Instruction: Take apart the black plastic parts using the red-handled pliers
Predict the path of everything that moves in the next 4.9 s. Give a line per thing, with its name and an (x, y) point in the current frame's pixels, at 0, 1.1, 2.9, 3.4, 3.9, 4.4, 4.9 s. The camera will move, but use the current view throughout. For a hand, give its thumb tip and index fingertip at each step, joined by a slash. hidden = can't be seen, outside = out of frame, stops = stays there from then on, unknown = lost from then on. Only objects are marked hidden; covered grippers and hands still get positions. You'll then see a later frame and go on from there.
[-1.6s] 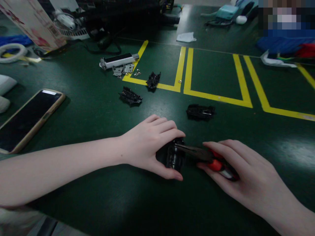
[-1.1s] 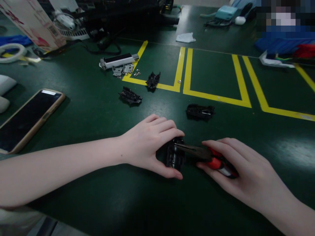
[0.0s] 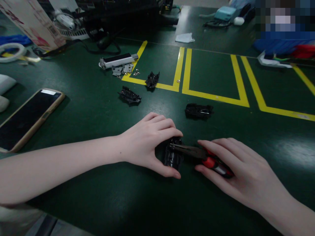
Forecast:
black plastic part: (173, 153) (171, 152) (169, 150) stops

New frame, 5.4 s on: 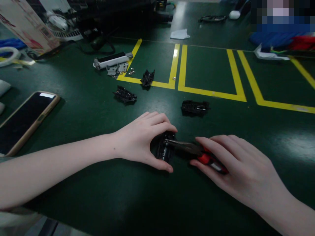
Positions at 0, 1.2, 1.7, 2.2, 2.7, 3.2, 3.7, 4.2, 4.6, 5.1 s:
red-handled needle-nose pliers: (200, 153) (208, 148) (216, 141) (220, 146) (221, 148) (223, 149) (222, 150) (217, 150) (218, 145) (217, 146)
black plastic part: (166, 147) (175, 139) (186, 130) (191, 134) (191, 135) (194, 136) (192, 137) (188, 132) (191, 130) (194, 136)
left hand: (172, 173)/(177, 133) (183, 165)/(186, 126) (193, 151)/(197, 119) (204, 158)/(202, 122) (207, 160)/(202, 120) (210, 162)/(205, 126) (208, 159)/(203, 119) (207, 153)/(200, 120) (212, 157)/(203, 114) (208, 167)/(208, 120)
right hand: (198, 160)/(196, 141) (203, 153)/(203, 136) (226, 151)/(212, 130) (228, 153)/(212, 135) (226, 152)/(218, 146) (225, 151)/(219, 145) (226, 153)/(222, 151) (221, 153)/(216, 148) (221, 149)/(215, 142) (218, 149)/(215, 141)

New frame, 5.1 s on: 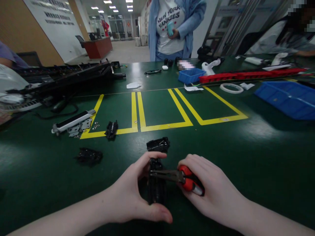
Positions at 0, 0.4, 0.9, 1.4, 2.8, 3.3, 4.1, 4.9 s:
red-handled needle-nose pliers: (183, 178) (183, 180) (184, 179) (184, 180) (182, 182) (183, 185) (183, 183) (185, 180)
black plastic part: (157, 182) (157, 184) (156, 183) (156, 184) (156, 186) (156, 192) (156, 192) (155, 188)
left hand: (172, 221)/(165, 157) (173, 227)/(167, 161) (171, 226)/(167, 162) (168, 228)/(169, 166) (172, 222)/(167, 166) (173, 235)/(168, 174) (170, 234)/(169, 176) (169, 220)/(166, 169)
right hand: (185, 180)/(179, 174) (184, 182)/(179, 176) (183, 181)/(179, 176) (183, 182)/(179, 176) (185, 183)/(178, 176) (189, 185)/(178, 174) (184, 183)/(176, 174) (185, 180)/(176, 170)

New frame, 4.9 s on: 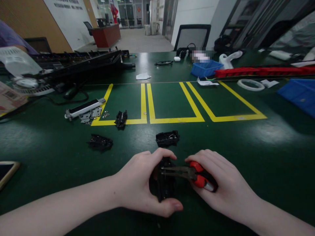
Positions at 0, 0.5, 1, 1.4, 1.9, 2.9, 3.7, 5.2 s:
left hand: (180, 209)/(177, 162) (181, 206)/(177, 159) (182, 210)/(175, 160) (181, 205)/(174, 157) (182, 210)/(176, 158) (184, 219)/(178, 161) (181, 206)/(177, 156) (184, 205)/(177, 155)

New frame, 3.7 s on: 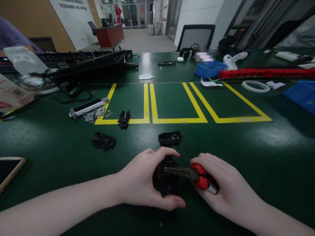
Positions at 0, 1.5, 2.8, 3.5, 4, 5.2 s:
right hand: (196, 176)/(190, 170) (197, 174)/(190, 165) (197, 173)/(190, 163) (196, 173)/(189, 163) (198, 173)/(190, 164) (197, 174)/(190, 168)

